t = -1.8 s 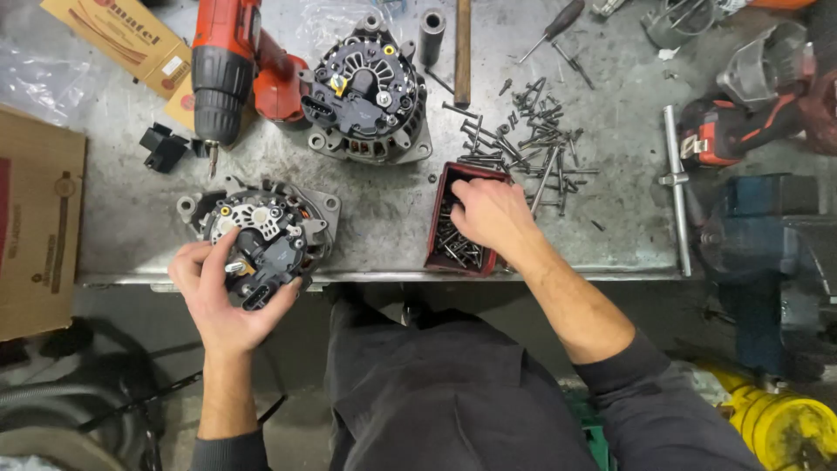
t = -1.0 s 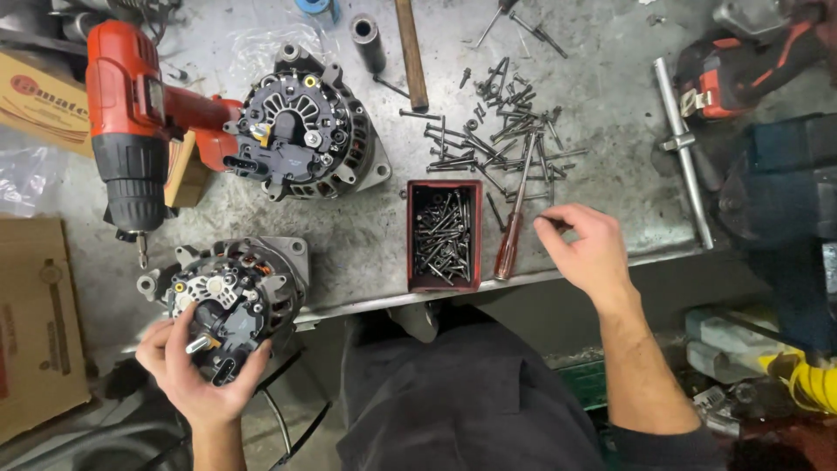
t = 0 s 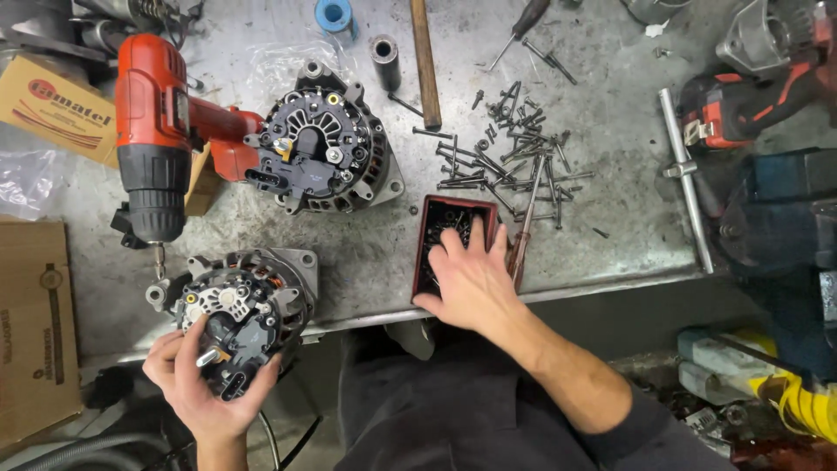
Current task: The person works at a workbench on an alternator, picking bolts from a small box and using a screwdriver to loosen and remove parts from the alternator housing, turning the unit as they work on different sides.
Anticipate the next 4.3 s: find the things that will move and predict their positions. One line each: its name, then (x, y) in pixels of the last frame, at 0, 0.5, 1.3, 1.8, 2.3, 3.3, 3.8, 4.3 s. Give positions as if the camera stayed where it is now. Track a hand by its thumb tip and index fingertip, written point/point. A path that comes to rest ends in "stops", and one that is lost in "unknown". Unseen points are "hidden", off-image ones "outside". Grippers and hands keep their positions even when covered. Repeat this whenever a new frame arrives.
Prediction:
right hand: (421, 302)/(440, 259) (429, 311)/(452, 309) (451, 289)/(456, 273) (446, 289)/(450, 277) (448, 271)/(451, 231) (456, 277)/(459, 268) (471, 289)/(474, 250) (458, 293)/(469, 234)

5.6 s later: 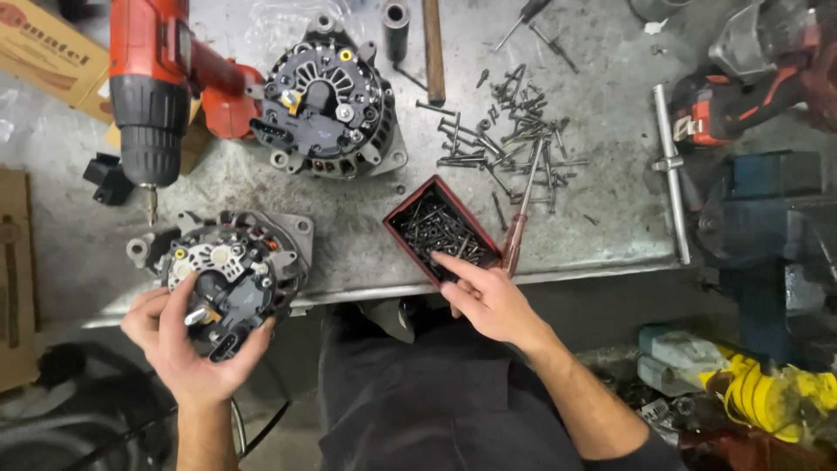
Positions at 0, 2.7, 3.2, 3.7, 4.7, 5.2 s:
alternator with black regulator and white-silver rear plate: (228, 272) hidden hidden (238, 208) (226, 266) (208, 257)
small red bin of bolts: (442, 237) hidden hidden (420, 245) stops
black bin of bolts: hidden hidden hidden outside (475, 221) (475, 222)

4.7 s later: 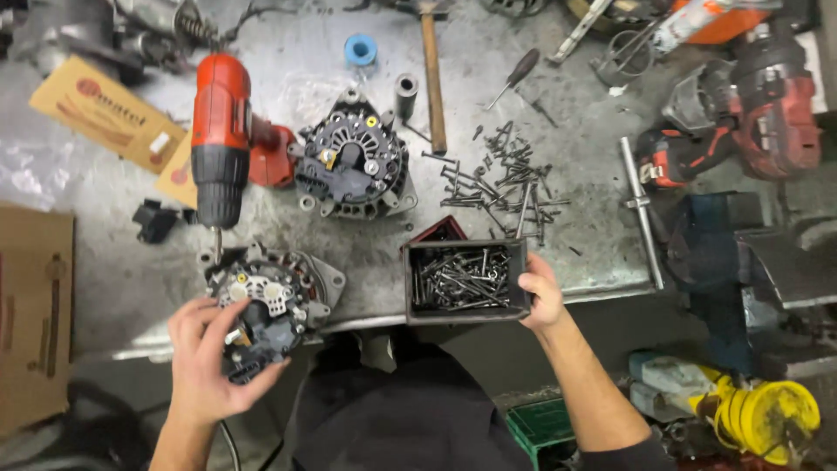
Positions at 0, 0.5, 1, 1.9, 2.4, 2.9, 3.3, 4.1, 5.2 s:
alternator with black regulator and white-silver rear plate: (268, 304) (256, 295) stops
black bin of bolts: (467, 280) (467, 280) (463, 288) (433, 282) stops
left hand: (280, 359)/(244, 303) (271, 348)/(230, 294) stops
right hand: (525, 277)/(501, 253) (513, 280)/(499, 264) (503, 336)/(503, 237) (458, 315)/(462, 255) (419, 298)/(418, 285) (422, 296)/(417, 286) (449, 295)/(453, 286) (454, 282)/(453, 265) (409, 293)/(423, 286)

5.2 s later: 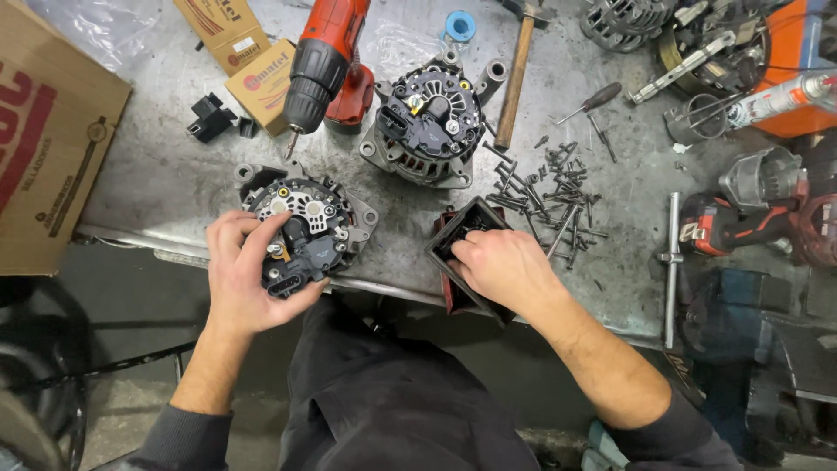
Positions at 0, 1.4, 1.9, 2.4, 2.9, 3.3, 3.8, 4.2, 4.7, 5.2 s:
right hand: (455, 264)/(470, 260) (523, 286)/(524, 255) (513, 285)/(511, 271) (526, 286)/(527, 280) (507, 305)/(517, 308) (499, 311)/(504, 308) (517, 294)/(515, 292) (531, 300)/(523, 304) (529, 289)/(515, 270) (519, 319)/(517, 309)

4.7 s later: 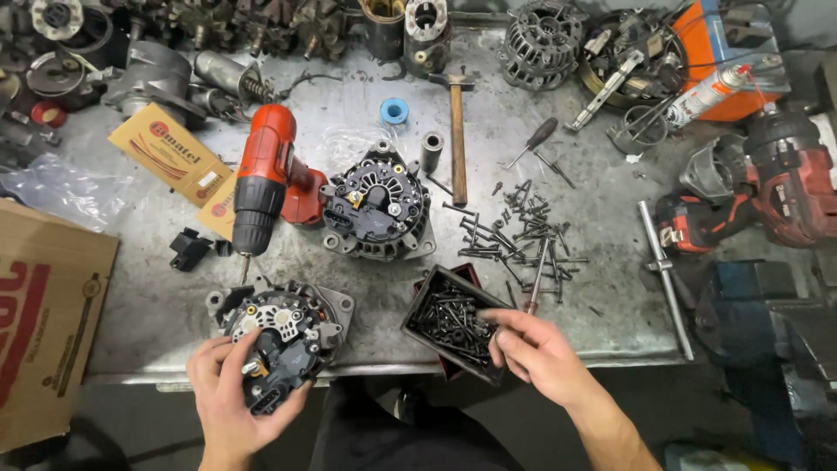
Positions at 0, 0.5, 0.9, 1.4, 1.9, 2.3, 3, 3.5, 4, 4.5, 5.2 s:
alternator with black regulator and white-silver rear plate: (281, 336) (275, 331) (279, 337) (279, 337) (276, 339) (276, 339) (273, 342) (275, 343) (277, 348) (274, 352) (253, 348)
black bin of bolts: (459, 323) (462, 320) (462, 325) (464, 320) (462, 318) (461, 313) (456, 306) (460, 315) stops
small metal screw: hidden hidden hidden hidden hidden hidden hidden (518, 368) (483, 373) (407, 411) hidden
left hand: (300, 383)/(253, 335) (300, 381)/(252, 330) (302, 385)/(253, 334) (306, 382)/(259, 334) (306, 380)/(257, 334) (305, 381)/(256, 335) (304, 383)/(255, 339) (304, 387)/(254, 342) (303, 394)/(258, 343) (293, 404)/(264, 340) (287, 403)/(238, 326)
right hand: (503, 337)/(487, 321) (500, 370)/(497, 359) (486, 364)/(498, 359) (488, 361)/(500, 360) (487, 360)/(493, 357) (474, 359)/(476, 355) (470, 355)/(469, 349) (524, 361)/(520, 355) (506, 374)/(478, 361) (425, 423)/(408, 409) (253, 391)/(247, 380)

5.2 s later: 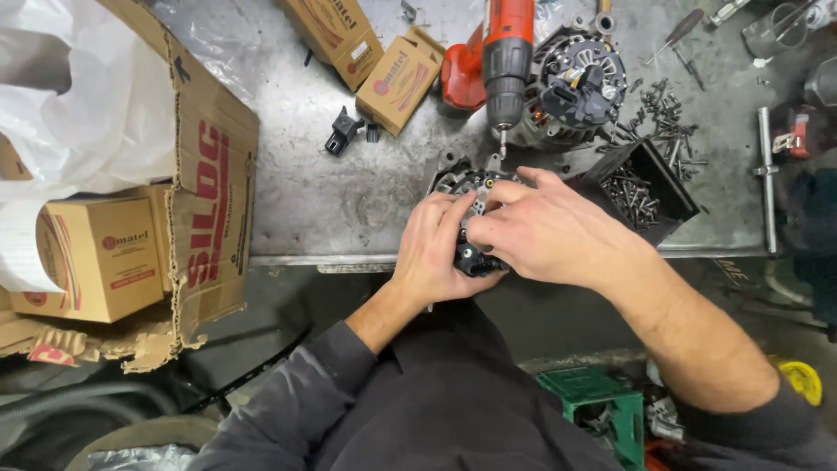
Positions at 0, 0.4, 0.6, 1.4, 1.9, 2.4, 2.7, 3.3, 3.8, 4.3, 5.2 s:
alternator with black regulator and white-silver rear plate: (473, 216) (465, 216) (463, 217) (469, 213) (483, 216) (496, 218) stops
left hand: (498, 268)/(471, 193) (481, 274)/(474, 202) (479, 275)/(473, 212) (482, 279)/(476, 212) (491, 279)/(478, 206) (482, 267)/(489, 242) (482, 262)/(489, 249) (480, 265)/(487, 249) (478, 264)/(490, 254) (481, 270)/(489, 256) (477, 269)/(482, 257)
right hand: (498, 252)/(490, 243) (479, 246)/(471, 234) (475, 253)/(470, 240) (463, 247)/(470, 236) (491, 268)/(498, 229) (505, 287)/(509, 206) stops

